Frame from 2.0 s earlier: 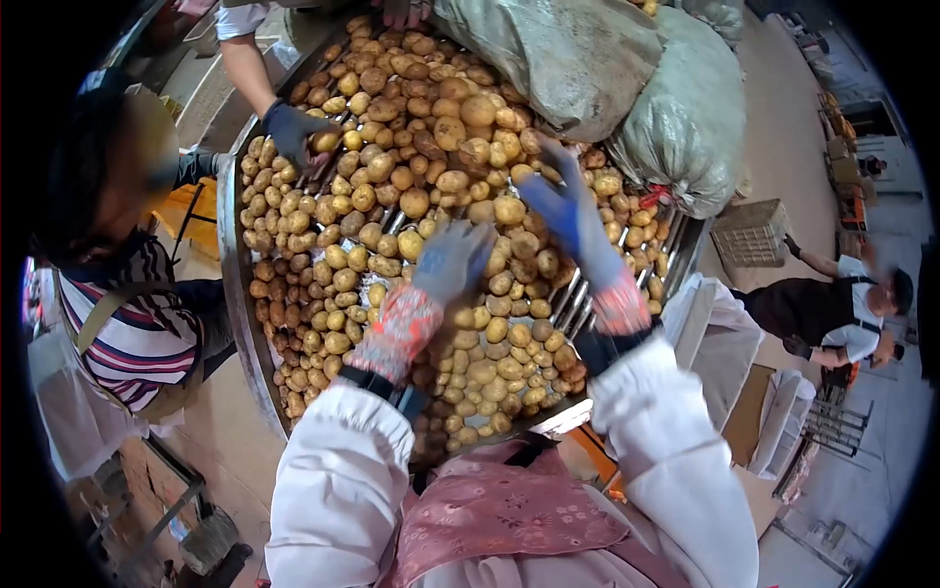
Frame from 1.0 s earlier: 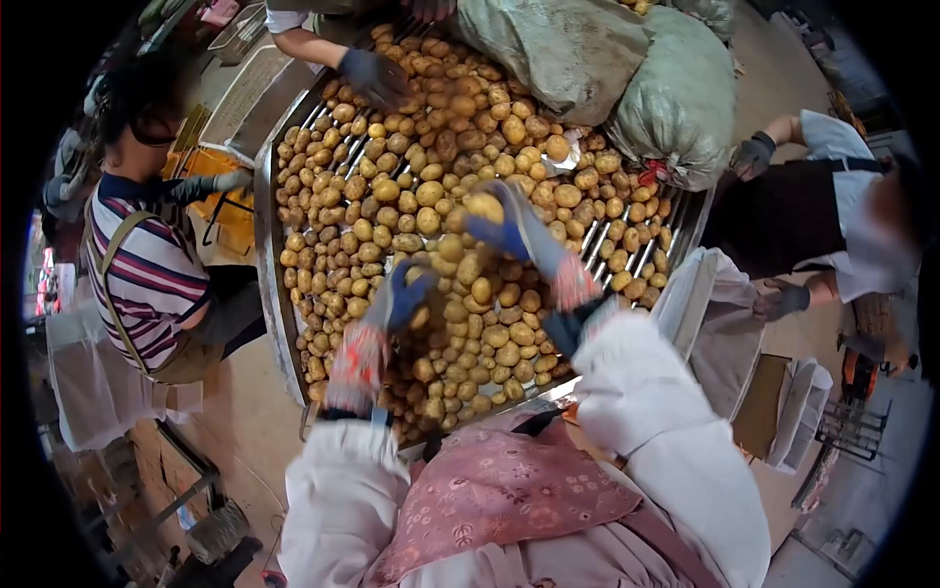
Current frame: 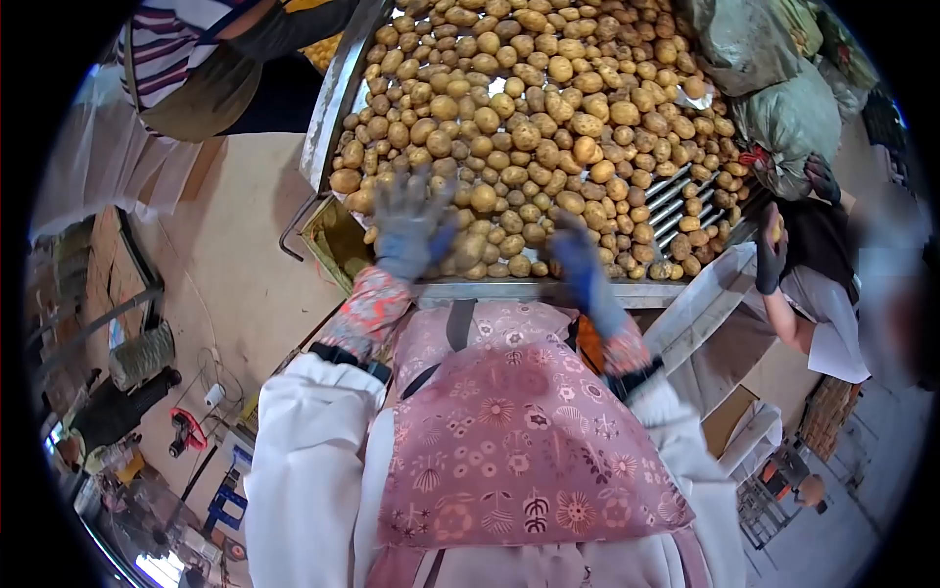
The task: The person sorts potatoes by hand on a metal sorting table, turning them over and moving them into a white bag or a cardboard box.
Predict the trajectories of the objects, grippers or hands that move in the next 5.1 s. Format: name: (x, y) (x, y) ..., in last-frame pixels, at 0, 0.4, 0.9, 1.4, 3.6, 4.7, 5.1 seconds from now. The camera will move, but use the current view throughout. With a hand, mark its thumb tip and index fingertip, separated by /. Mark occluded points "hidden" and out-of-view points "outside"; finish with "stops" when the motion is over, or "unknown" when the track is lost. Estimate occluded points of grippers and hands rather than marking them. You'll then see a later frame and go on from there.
round golden potato: hidden hidden hidden hidden (593, 215) (733, 352) (744, 319)
left hand: (454, 217)/(452, 181) (342, 234)/(333, 215) (352, 219)/(349, 185) (426, 195)/(435, 167) (534, 235)/(555, 216) (670, 342)/(707, 344) (438, 247)/(445, 216)
right hand: (546, 262)/(543, 230) (435, 275)/(414, 236) (428, 208)/(415, 179) (479, 217)/(469, 202) (604, 234)/(610, 216) (734, 373)/(735, 336) (521, 255)/(534, 235)

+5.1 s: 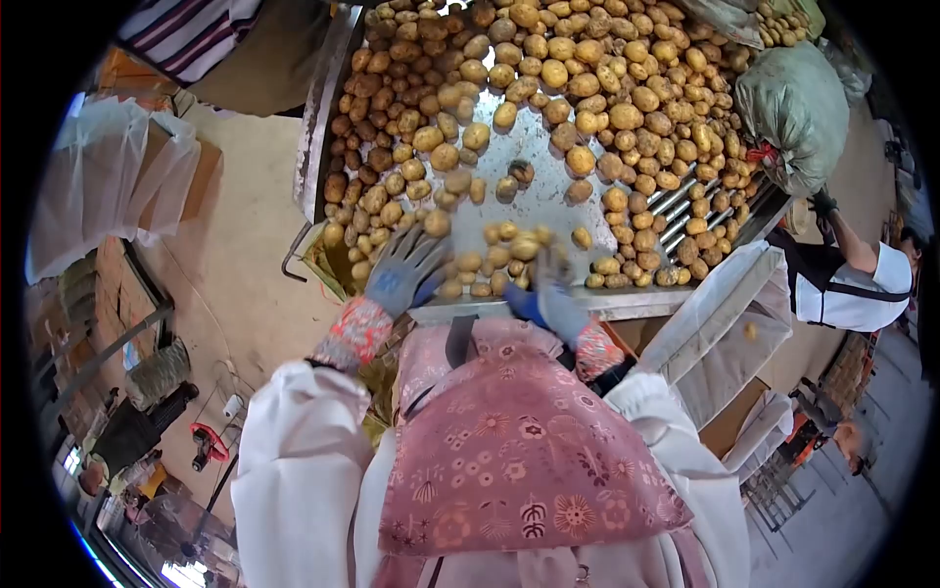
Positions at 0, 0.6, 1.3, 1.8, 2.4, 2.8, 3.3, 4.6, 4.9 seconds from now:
yellow potato: hidden hidden hidden (589, 197) (594, 167) (682, 247) (763, 351) hidden hidden
handful of yellow potatoes: hidden hidden hidden hidden hidden hidden hidden (762, 355) (756, 413)
left hand: (439, 271)/(444, 240) (428, 213)/(432, 179) (424, 97)/(416, 63) (563, 47)/(567, 42) (511, 141)/(503, 136) (692, 356)/(714, 339) (576, 206)/(582, 179) (700, 373)/(733, 366) (477, 269)/(490, 241)
right hand: (524, 272)/(536, 249) (511, 209)/(502, 191) (541, 92)/(544, 81) (573, 198)/(560, 181) (573, 181)/(575, 159) (645, 338)/(658, 321) (634, 243)/(648, 214) (755, 376)/(749, 348) (606, 311)/(614, 287)

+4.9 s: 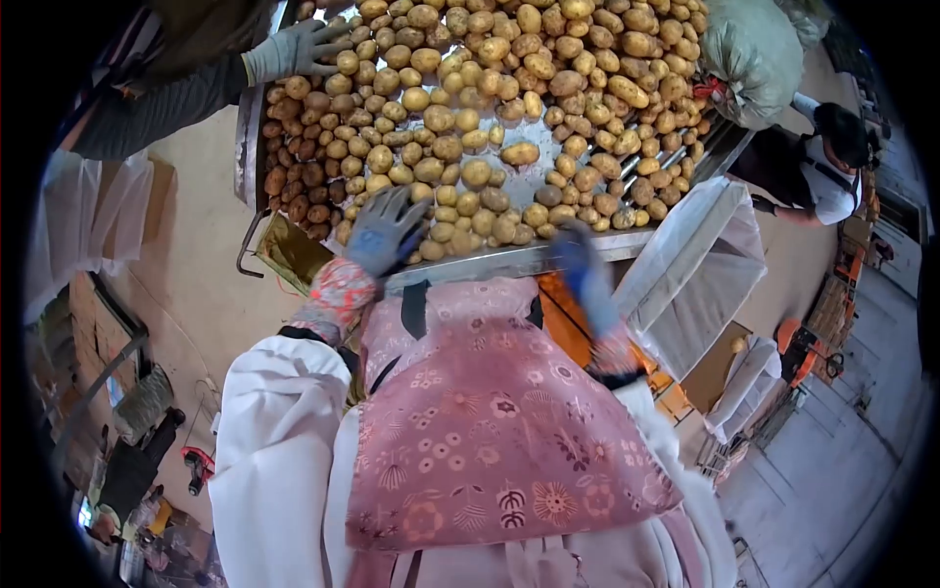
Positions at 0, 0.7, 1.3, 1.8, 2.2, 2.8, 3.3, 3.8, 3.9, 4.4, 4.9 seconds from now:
left hand: (419, 231)/(429, 201) (361, 199)/(380, 167) (331, 184)/(315, 166) (370, 204)/(356, 178) (525, 200)/(544, 170) (476, 138)/(463, 116) (338, 44)/(339, 13) (367, 170)/(361, 132) (367, 193)/(356, 153) (638, 258)/(659, 246) (358, 178)/(352, 142)
right hand: (557, 255)/(563, 230) (451, 213)/(452, 177) (383, 193)/(390, 178) (422, 107)/(417, 91) (496, 180)/(511, 139) (629, 113)/(644, 95) (461, 156)/(461, 139) (514, 131)/(507, 111) (457, 79)/(460, 57) (625, 249)/(634, 230) (494, 236)/(481, 206)

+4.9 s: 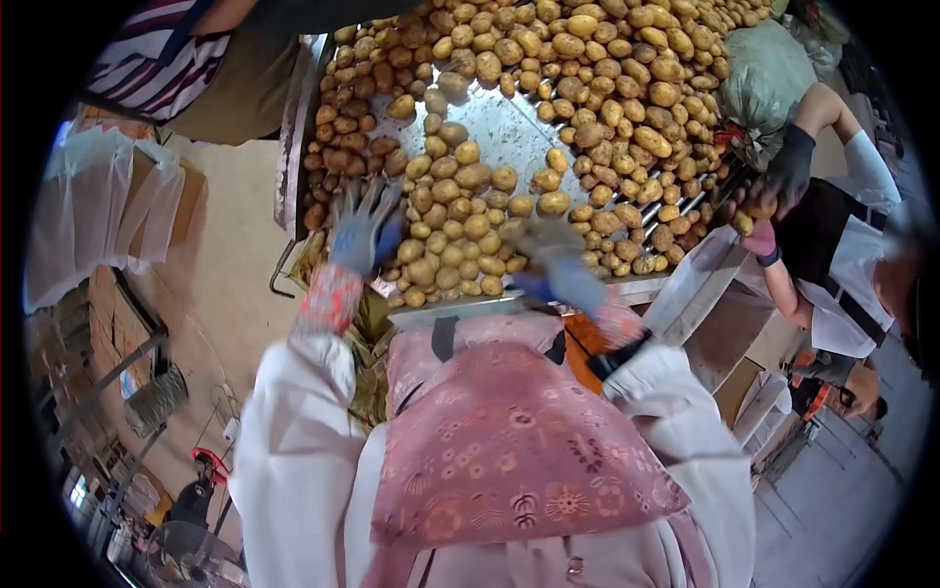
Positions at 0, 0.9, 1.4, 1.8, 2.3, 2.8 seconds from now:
left hand: (397, 218)/(393, 182) (418, 142)/(402, 104) (394, 249)/(389, 214) (358, 268)/(350, 238) (369, 251)/(369, 237) (459, 66)/(452, 29)
right hand: (523, 281)/(512, 252) (435, 234)/(418, 223) (471, 262)/(463, 225) (545, 283)/(564, 235) (556, 235)/(574, 210) (483, 50)/(481, 21)

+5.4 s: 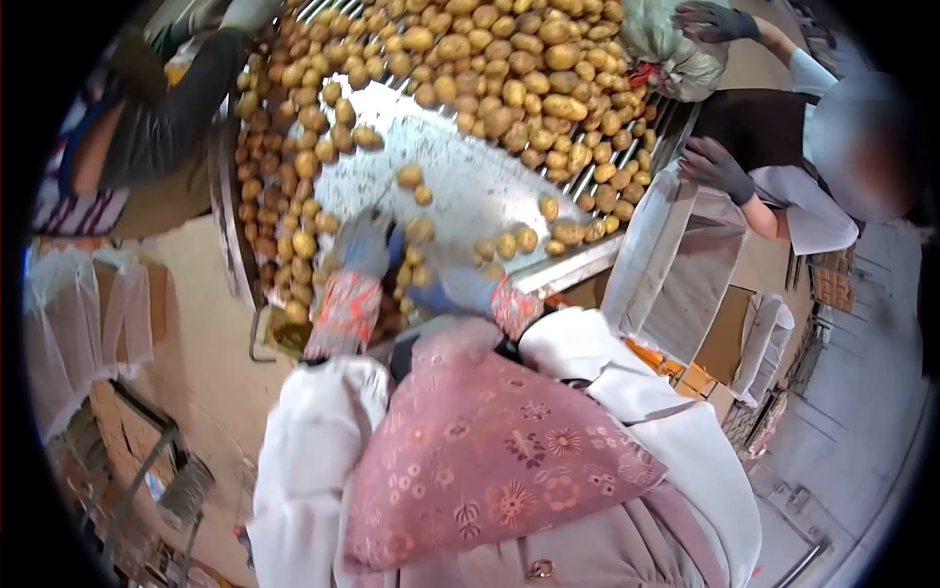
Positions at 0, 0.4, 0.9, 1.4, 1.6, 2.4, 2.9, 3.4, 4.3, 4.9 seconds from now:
handful of golden potatoes: hidden (532, 113) (532, 217) hidden hidden hidden hidden hidden hidden hidden
oval golden potato: hidden hidden hidden hidden hidden hidden hidden hidden (554, 159) (541, 247)
left hand: (397, 232)/(386, 218) (334, 239)/(327, 240) (482, 243)/(489, 196) (416, 270)/(407, 230) (371, 314)/(358, 278) (380, 289)/(365, 255) (379, 259)/(375, 228) (386, 252)/(374, 249) (372, 242)/(382, 219) (432, 182)/(432, 150)
right hand: (419, 282)/(424, 257) (518, 117)/(550, 103) (528, 217)/(528, 190) (441, 266)/(437, 236) (458, 242)/(454, 206) (459, 293)/(452, 249) (463, 252)/(460, 234) (446, 205)/(447, 196) (542, 129)/(552, 110) (508, 235)/(530, 196)

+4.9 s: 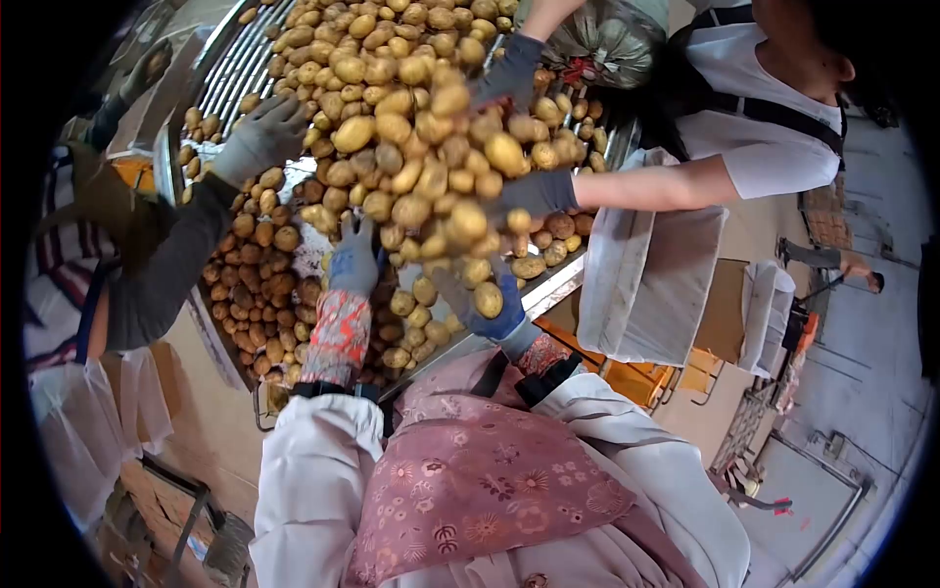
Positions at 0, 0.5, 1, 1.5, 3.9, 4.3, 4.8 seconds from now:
oval golden potato: (488, 298) (566, 304) hidden hidden hidden hidden hidden
left hand: (377, 247)/(370, 215) (564, 340)/(575, 298) (364, 368)/(365, 337) (300, 201)/(298, 184) (286, 392)/(279, 387) (294, 394)/(276, 392) (371, 274)/(359, 247)
right hand: (454, 293)/(466, 250) (579, 294)/(548, 277) (481, 243)/(481, 204) (329, 239)/(326, 219) (349, 344)/(323, 315) (378, 344)/(376, 325) (443, 330)/(438, 311)

